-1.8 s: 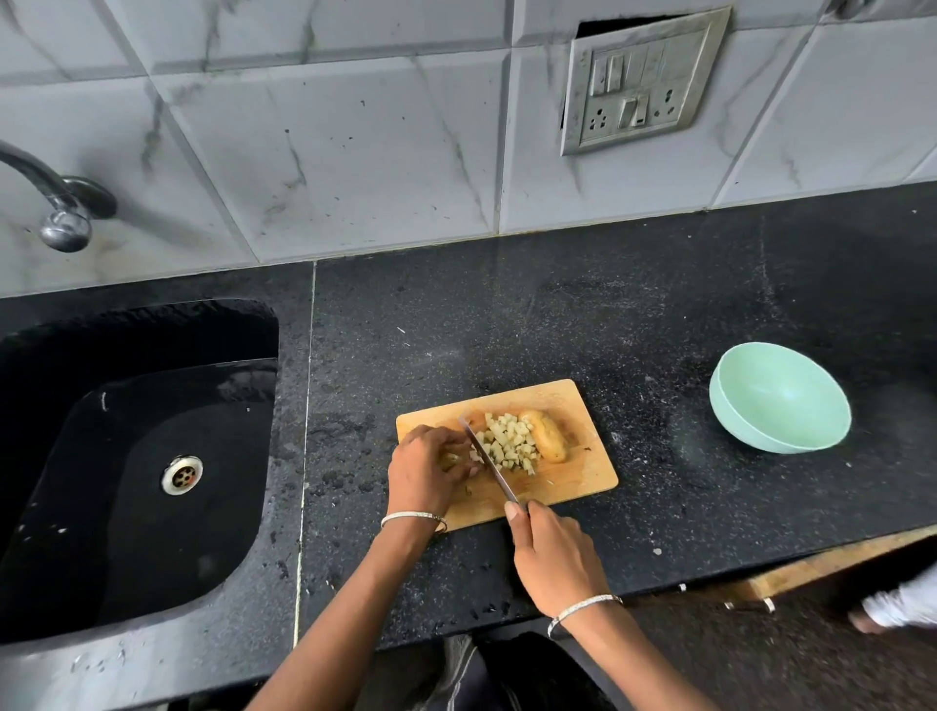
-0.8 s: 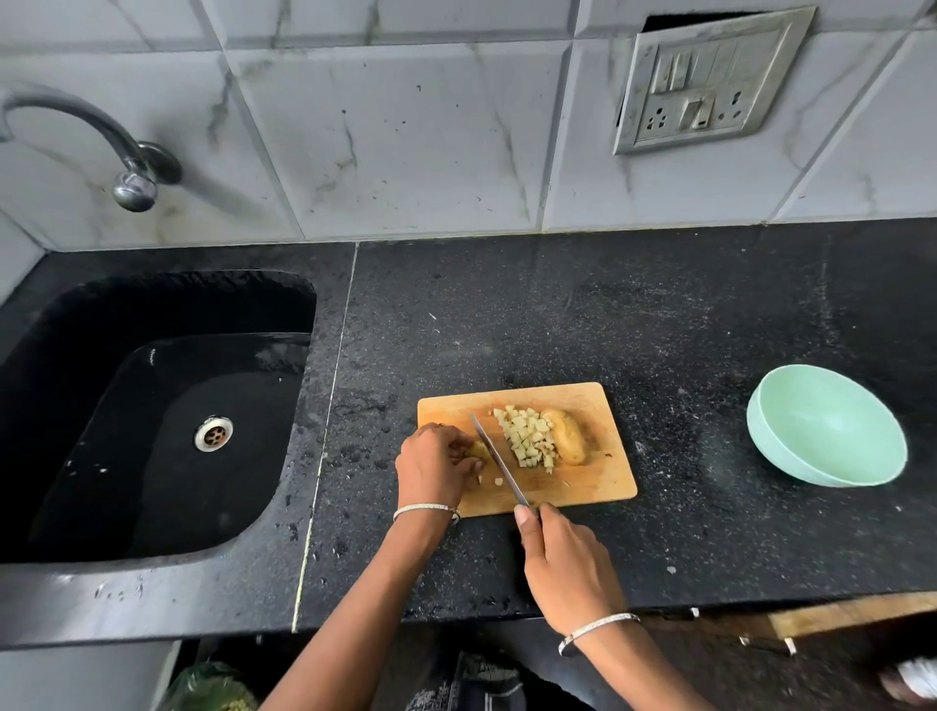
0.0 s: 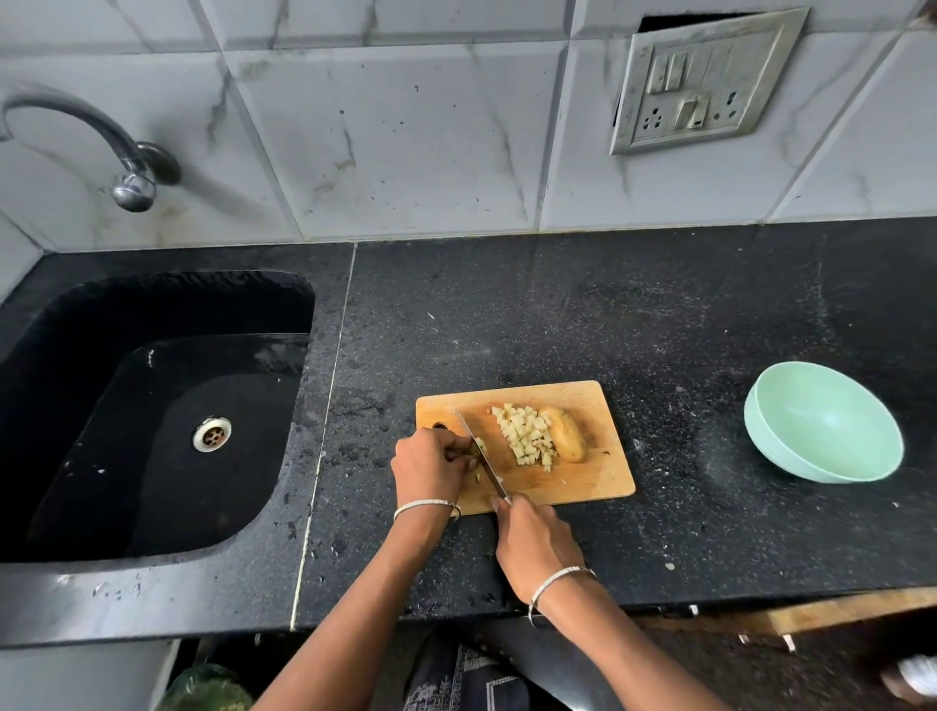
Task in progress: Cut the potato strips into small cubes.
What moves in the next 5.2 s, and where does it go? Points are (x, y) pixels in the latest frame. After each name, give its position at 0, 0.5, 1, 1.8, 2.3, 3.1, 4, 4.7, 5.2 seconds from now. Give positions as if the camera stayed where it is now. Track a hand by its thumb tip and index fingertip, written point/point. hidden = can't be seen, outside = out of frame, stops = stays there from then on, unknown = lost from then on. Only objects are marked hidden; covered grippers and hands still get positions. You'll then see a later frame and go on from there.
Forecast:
black-handled kitchen knife: (493, 478) (498, 477) (497, 486) (506, 492) (524, 487) (543, 482) (551, 469) (542, 484) (530, 482)
left hand: (472, 464)/(472, 447) (475, 464)/(473, 445) (474, 464)/(473, 443) (467, 464)/(469, 444) (455, 455)/(473, 432) (463, 417)/(476, 410) (494, 423)/(502, 427) (495, 447)/(499, 430) (497, 446)/(495, 427)
right hand: (497, 491)/(504, 511) (511, 493)/(515, 536) (509, 508)/(515, 533) (512, 494)/(504, 546) (531, 493)/(524, 541) (551, 493)/(542, 542) (557, 486)/(553, 532) (553, 504)/(549, 544) (541, 506)/(548, 537)

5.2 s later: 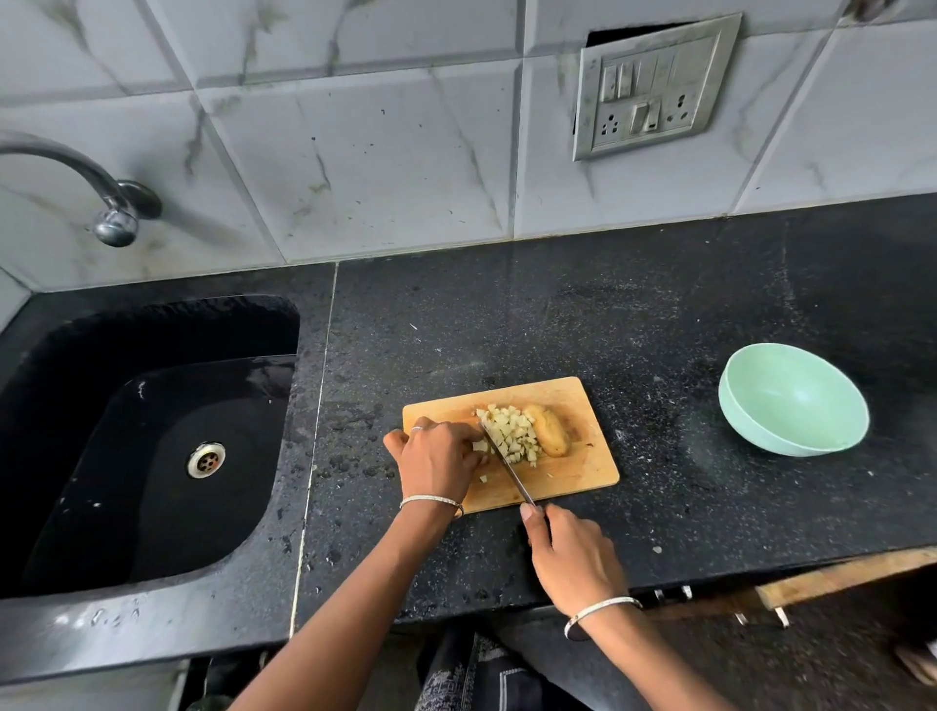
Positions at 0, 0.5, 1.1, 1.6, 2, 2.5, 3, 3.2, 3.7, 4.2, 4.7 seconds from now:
black-handled kitchen knife: (515, 478) (510, 473) (501, 482) (503, 477) (523, 464) (507, 480) (500, 481) (501, 475) (511, 469) (502, 471) (497, 473)
left hand: (483, 446)/(480, 428) (478, 449)/(470, 422) (477, 452)/(466, 438) (476, 450)/(467, 440) (490, 444)/(479, 431) (438, 435)/(442, 423) (465, 451)/(459, 432) (470, 456)/(462, 443) (475, 453)/(472, 429) (471, 457)/(470, 437) (468, 461)/(464, 440)
right hand: (527, 499)/(537, 530) (519, 491)/(527, 520) (509, 502)/(518, 535) (514, 489)/(522, 524) (530, 473)/(531, 517) (513, 493)/(522, 521) (506, 495)/(514, 530) (510, 493)/(514, 528) (518, 484)/(517, 518) (510, 490)/(513, 521) (506, 491)/(509, 521)

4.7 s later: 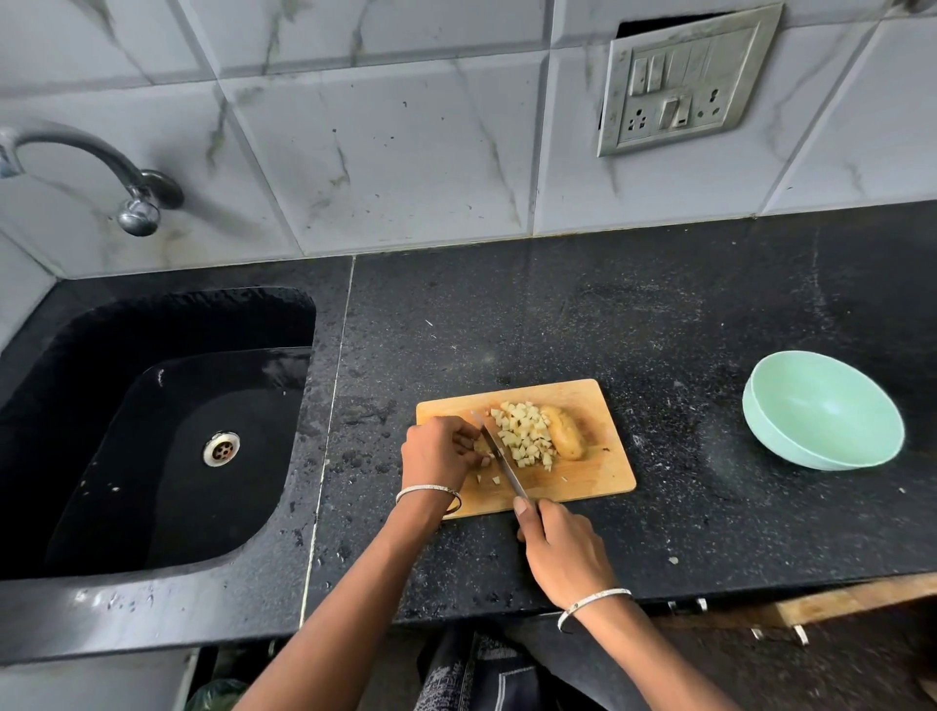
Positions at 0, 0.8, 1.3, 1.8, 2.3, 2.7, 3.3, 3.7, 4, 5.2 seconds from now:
black-handled kitchen knife: (511, 475) (517, 484) (509, 480) (506, 479) (494, 479) (499, 475) (490, 483) (510, 464) (523, 464) (543, 473)
left hand: (482, 461)/(478, 440) (480, 456)/(481, 443) (477, 466)/(473, 445) (478, 459)/(476, 445) (473, 456)/(474, 447) (468, 460)/(464, 446) (463, 454)/(464, 445) (465, 449)/(466, 439) (484, 446)/(489, 436) (520, 452)/(536, 446)
right hand: (520, 494)/(521, 525) (528, 502)/(538, 518) (517, 500)/(523, 524) (514, 496)/(518, 526) (499, 496)/(514, 506) (506, 492)/(516, 514) (497, 501)/(510, 516) (519, 478)/(524, 524) (530, 477)/(533, 513) (544, 476)/(556, 498)

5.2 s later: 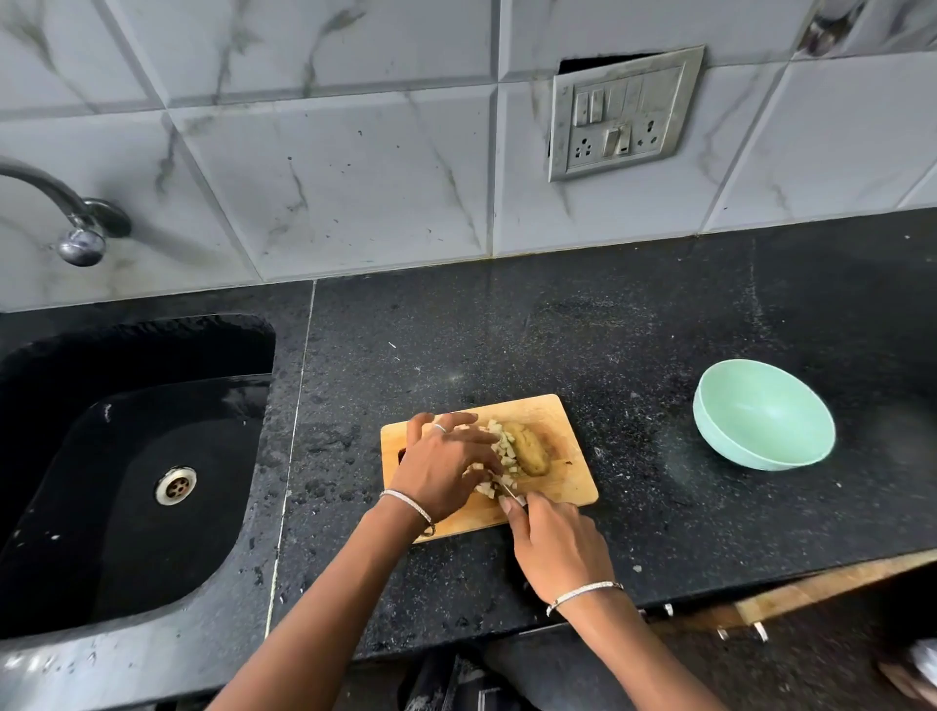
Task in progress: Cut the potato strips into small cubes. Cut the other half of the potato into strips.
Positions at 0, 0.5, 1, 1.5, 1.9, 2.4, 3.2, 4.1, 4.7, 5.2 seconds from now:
black-handled kitchen knife: (508, 491) (550, 482) (539, 477) (506, 483) (533, 483) (490, 501) (499, 496) (568, 471) (555, 473) (552, 471)
pile of diced potato cubes: (495, 456) (486, 459) (500, 449) (473, 464) (470, 463) (458, 467) (453, 490) (447, 476) (428, 455) (428, 455)
left hand: (485, 471)/(500, 464) (474, 429)/(476, 412) (517, 459)/(501, 401) (453, 462)/(453, 417) (489, 521)/(435, 410) (474, 505)/(454, 431) (452, 460)/(462, 453) (434, 429)/(444, 417) (539, 478)/(509, 425) (535, 488)/(521, 428)
right hand: (508, 494)/(522, 515) (560, 499)/(574, 532) (544, 492)/(550, 519) (515, 499)/(523, 519) (537, 494)/(548, 510) (491, 521)/(501, 536) (492, 501)/(530, 527) (582, 489)/(588, 505) (567, 494)/(574, 521) (564, 489)/(568, 519)

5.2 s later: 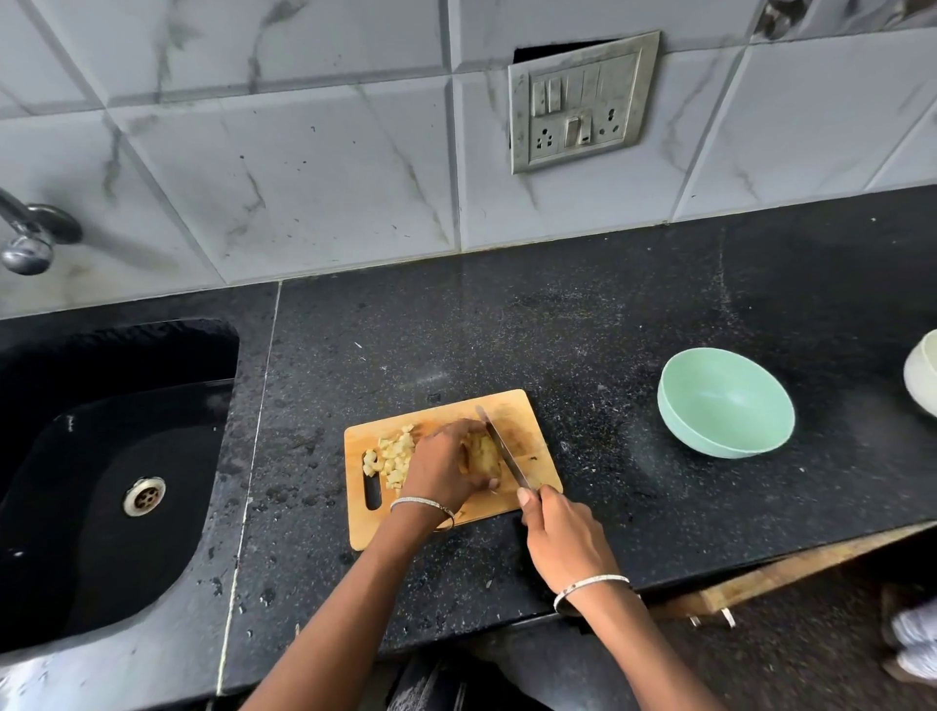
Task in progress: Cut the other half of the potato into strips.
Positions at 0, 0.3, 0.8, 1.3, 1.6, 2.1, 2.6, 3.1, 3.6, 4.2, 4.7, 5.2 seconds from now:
black-handled kitchen knife: (514, 468) (513, 470) (509, 476) (506, 478) (506, 478) (551, 536) (516, 482) (496, 456) (501, 473) (528, 529) (507, 479) (501, 469)
left hand: (499, 485)/(485, 425) (495, 481)/(484, 430) (494, 483)/(481, 432) (493, 486)/(481, 435) (492, 477)/(505, 446) (493, 482)/(505, 453) (496, 485)/(482, 437) (486, 483)/(479, 443) (487, 483)/(478, 441) (487, 478)/(496, 438) (496, 489)/(475, 439) (487, 481)/(477, 444)
right hand: (525, 486)/(531, 515) (520, 489)/(528, 514) (515, 497)/(521, 514) (508, 493)/(520, 505) (511, 501)/(520, 508) (567, 553)/(576, 585) (527, 501)/(535, 523) (498, 472)/(506, 486) (502, 491)/(516, 503) (531, 545)/(543, 563) (518, 496)/(531, 515) (512, 491)/(522, 513)

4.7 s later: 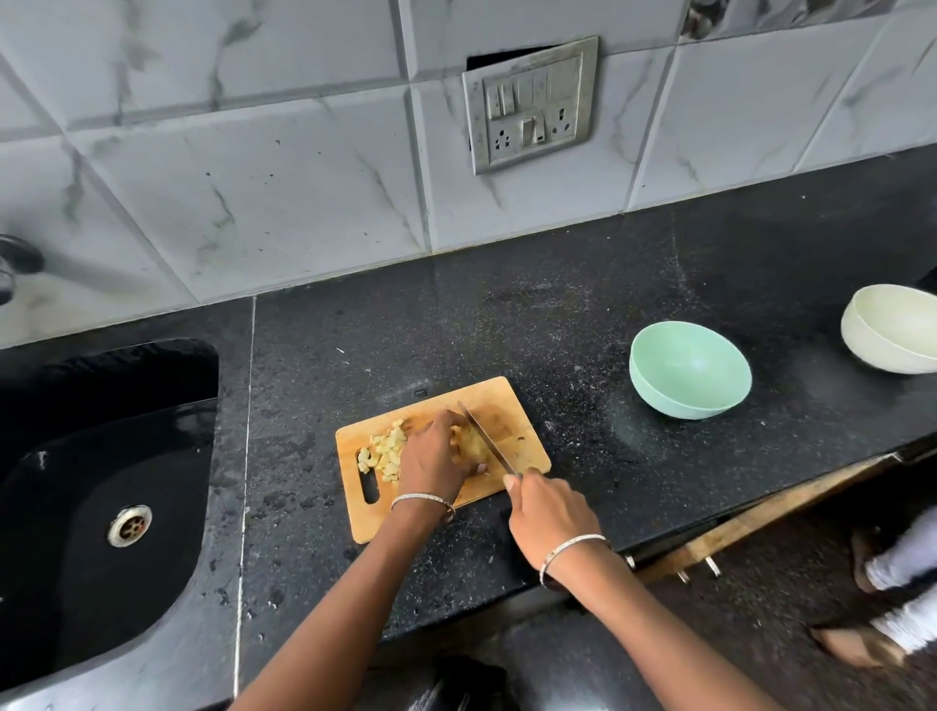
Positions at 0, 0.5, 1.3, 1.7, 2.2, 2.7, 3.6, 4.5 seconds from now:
black-handled kitchen knife: (499, 457) (492, 449) (490, 462) (536, 522) (548, 498) (506, 456) (491, 453) (487, 455)
left hand: (489, 471)/(465, 426) (480, 464)/(467, 430) (479, 464)/(464, 430) (482, 467)/(462, 434) (474, 459)/(458, 431) (482, 459)/(465, 424) (478, 456)/(460, 426) (468, 458)/(461, 434)
right hand: (511, 471)/(524, 489) (505, 468)/(516, 488) (498, 479)/(507, 481) (550, 542)/(560, 559) (568, 508)/(586, 538) (519, 475)/(528, 493) (504, 470)/(515, 482) (493, 472)/(503, 477)

